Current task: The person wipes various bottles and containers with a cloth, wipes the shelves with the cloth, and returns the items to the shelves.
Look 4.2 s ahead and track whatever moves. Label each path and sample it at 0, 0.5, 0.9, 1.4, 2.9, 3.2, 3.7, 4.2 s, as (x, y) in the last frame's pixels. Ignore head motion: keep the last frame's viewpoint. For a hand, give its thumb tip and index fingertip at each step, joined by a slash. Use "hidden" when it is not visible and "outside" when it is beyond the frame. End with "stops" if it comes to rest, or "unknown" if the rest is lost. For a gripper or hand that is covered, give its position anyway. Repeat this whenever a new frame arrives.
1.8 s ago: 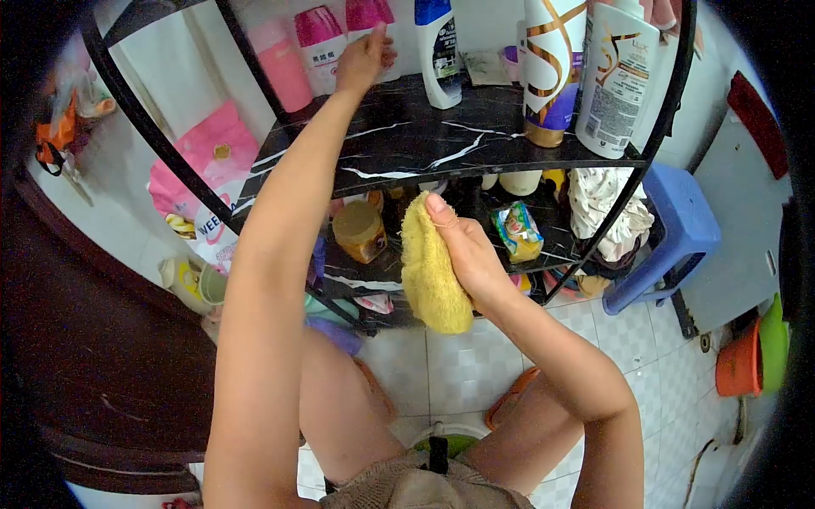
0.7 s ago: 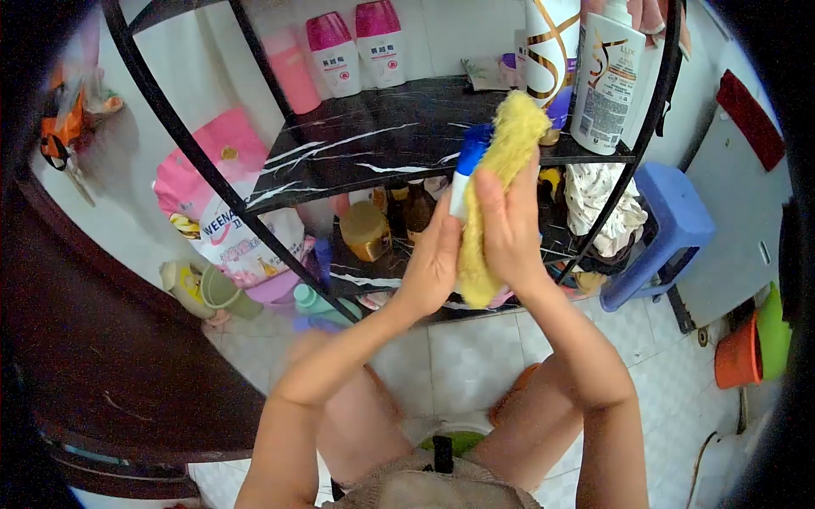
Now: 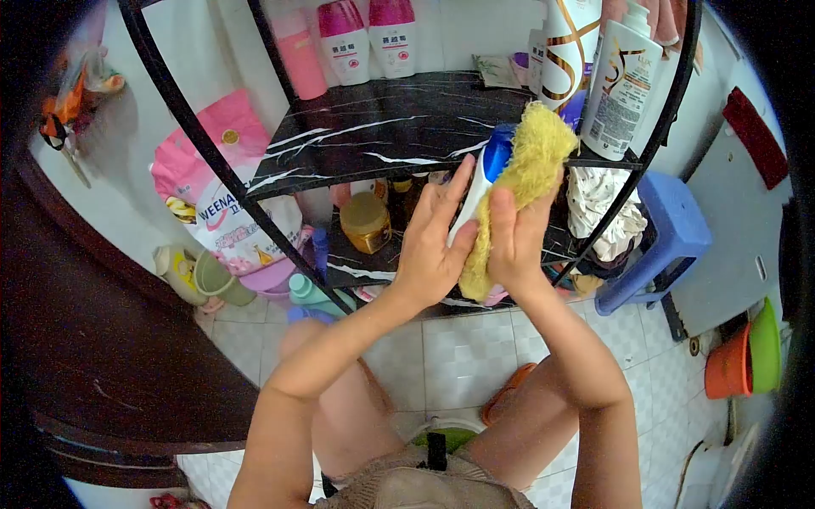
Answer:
yellow cloth: (520, 185) (499, 178) (462, 207) (492, 221) (450, 262) (454, 271) (453, 255) (457, 245)
blue-capped shampoo bottle: (484, 182) (467, 189) (441, 150) (467, 192) (444, 169) (438, 165) (428, 51) (437, 37)
left hand: (472, 221)/(463, 160) (464, 209)/(459, 163) (407, 171)/(430, 149) (436, 189)/(459, 185) (437, 197)/(417, 167) (449, 213)/(411, 163) (450, 55)/(425, 48) (448, 66)/(424, 41)
right hand: (494, 191)/(534, 147) (479, 201)/(497, 161) (436, 249)/(452, 202) (510, 167)/(488, 157) (480, 201)/(437, 204) (476, 191)/(431, 212) (473, 175)/(439, 225) (469, 180)/(444, 231)

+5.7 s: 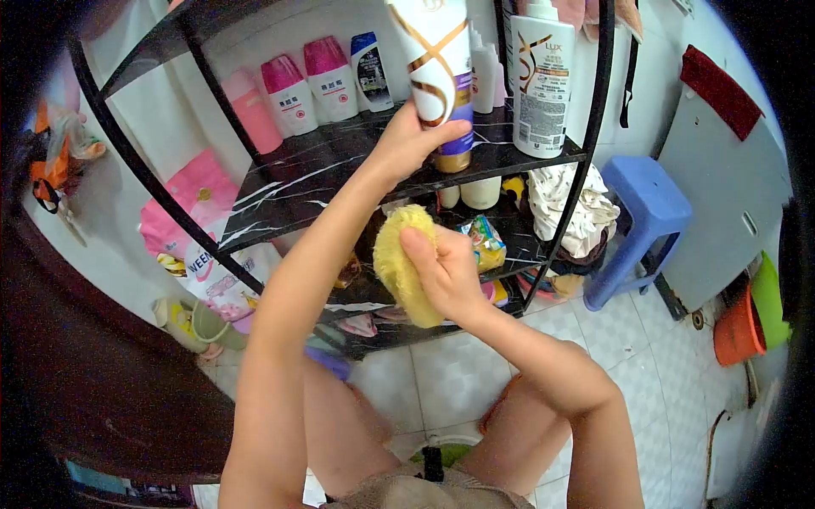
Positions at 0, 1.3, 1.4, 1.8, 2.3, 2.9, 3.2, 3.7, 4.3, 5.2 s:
yellow cloth: (401, 263) (355, 131) (340, 115) (329, 117) (382, 144) (368, 196) (382, 180) (374, 205) (362, 221) (377, 163)
white and purple Lux tube: (441, 76) (332, 77) (320, 82) (323, 20) (333, 86) (333, 82) (320, 95) (313, 102) (258, 114) (347, 94)
left hand: (470, 128)/(454, 100) (382, 172)/(358, 113) (382, 176)/(354, 112) (384, 178)/(358, 111) (384, 180)/(358, 108) (349, 145)/(359, 111) (367, 137)/(344, 114) (315, 129)/(345, 118) (297, 134)/(303, 116) (348, 146)/(356, 119)
right hand: (398, 234)/(395, 246) (343, 138)/(344, 94) (319, 97)/(318, 52) (323, 129)/(313, 87) (369, 144)/(369, 105) (365, 168)/(375, 135) (374, 189)/(383, 164) (353, 196)/(376, 157) (357, 165)/(353, 175) (349, 152)/(373, 110)

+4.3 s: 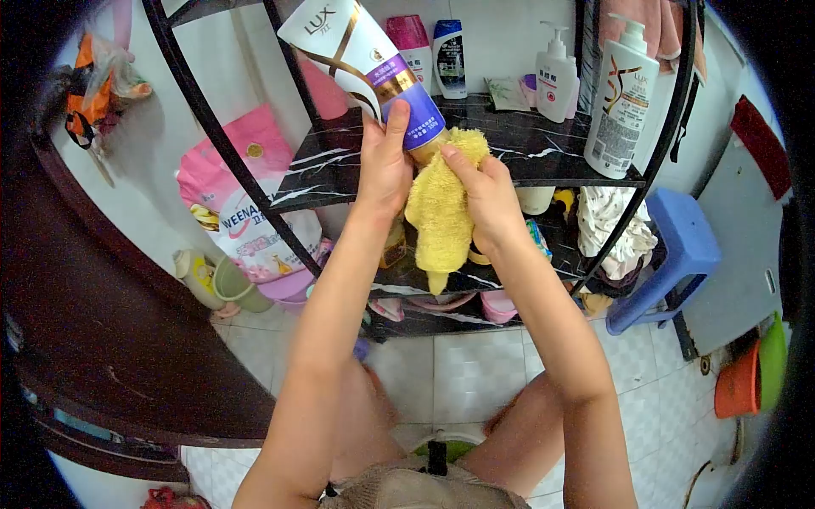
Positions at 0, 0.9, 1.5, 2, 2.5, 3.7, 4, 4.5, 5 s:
yellow cloth: (442, 204) (477, 149) (499, 187) (491, 156) (493, 160) (655, 170) (690, 178) (661, 166) (595, 147)
white and purple Lux tube: (363, 70) (462, 74) (477, 75) (367, 78) (340, 65) (350, 61) stops
small white pump bottle: (555, 79) (555, 79) (555, 79) (555, 79) (555, 79) (555, 79) (552, 79) (519, 104) (529, 160)
left hand: (393, 102)/(395, 87) (444, 126)/(449, 102) (478, 125)/(454, 113) (390, 105)/(357, 96) (362, 95)/(343, 83) (561, 86)/(517, 45) (574, 100)/(520, 54) (559, 130)/(501, 88) (537, 189)/(510, 136)
right hand: (448, 147)/(438, 156) (455, 132)/(479, 97) (530, 96)/(491, 104) (520, 103)/(497, 103) (524, 106)/(498, 112) (722, 164)/(683, 124) (753, 190)/(732, 146) (728, 164)/(695, 124) (589, 112)/(611, 88)

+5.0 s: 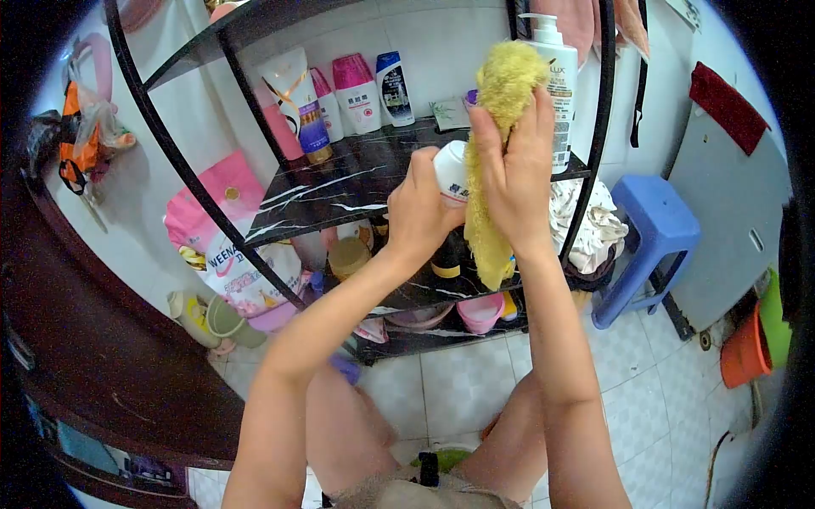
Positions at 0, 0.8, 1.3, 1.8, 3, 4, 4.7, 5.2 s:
yellow cloth: (494, 146) (500, 163) (485, 193) (445, 181) (415, 244) (450, 183) (459, 184) (589, 145)
small white pump bottle: (455, 172) (451, 183) (435, 164) (414, 148) (382, 130) (377, 106) stops
left hand: (468, 196)/(432, 154) (472, 219)/(423, 165) (462, 192)/(410, 151) (426, 170)/(389, 132) (390, 138)/(359, 124) (383, 110)/(360, 104) (370, 112)/(361, 111) (509, 99)/(478, 76)
right hand: (479, 116)/(504, 87) (512, 94)/(497, 98) (512, 109)/(470, 106) (447, 146)/(457, 141) (429, 151)/(400, 163) (481, 118)/(457, 121) (483, 122)/(462, 126) (651, 124)/(627, 100)

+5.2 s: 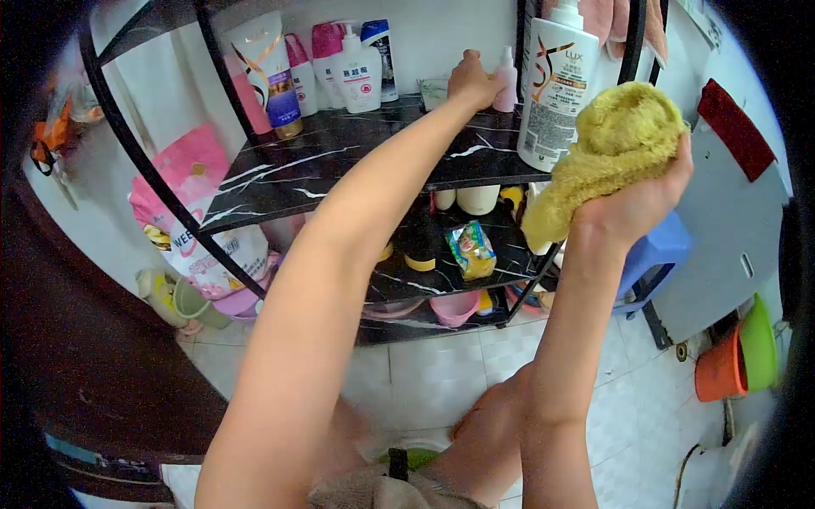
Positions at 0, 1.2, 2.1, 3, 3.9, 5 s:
yellow cloth: (605, 150) (419, 147) (468, 168) (572, 153) (391, 165) (372, 208)
small pink spray bottle: (506, 83) hidden (402, 86) (406, 77) stops
large white Lux pump bottle: (555, 92) (555, 92) (555, 92) (555, 92) (318, 89) (289, 92)
left hand: (509, 83)/(475, 54) (414, 157)/(418, 130) (415, 103)/(393, 95) (556, 106)/(503, 54) (374, 128)/(328, 95) (344, 154)/(307, 118)
right hand: (682, 142)/(656, 108) (409, 126)/(425, 110) (505, 100)/(486, 107) (652, 128)/(619, 108) (385, 139)/(388, 109) (364, 154)/(380, 168)

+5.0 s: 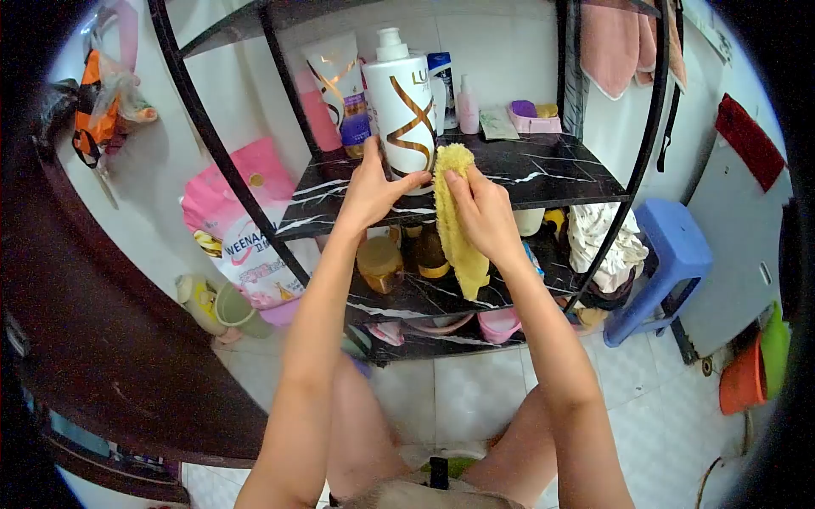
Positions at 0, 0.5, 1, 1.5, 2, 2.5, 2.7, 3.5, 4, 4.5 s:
yellow cloth: (456, 223) (461, 233) (478, 226) (518, 228) (493, 237) (475, 241) (485, 239) (489, 249) (477, 243) (495, 238)
large white Lux pump bottle: (402, 115) (407, 101) (398, 99) (387, 89) stops
white and pink facial brush: hidden hidden hidden outside outside outside outside (472, 184) (476, 198) (477, 207)
left hand: (427, 175)/(388, 139) (418, 144)/(392, 130) (400, 142)/(371, 127) (427, 142)/(427, 131) outside outside (422, 20)/(396, 1) (474, 217)/(478, 213) (467, 229)/(460, 218) (458, 227)/(454, 202)
right hand: (452, 176)/(462, 188) (452, 185)/(463, 195) (481, 175)/(486, 182) (530, 169)/(528, 175) (504, 171)/(497, 165) (485, 176)/(473, 173) (513, 177)/(490, 167) (522, 178)/(495, 178) (501, 186)/(479, 179) (519, 179)/(497, 165)

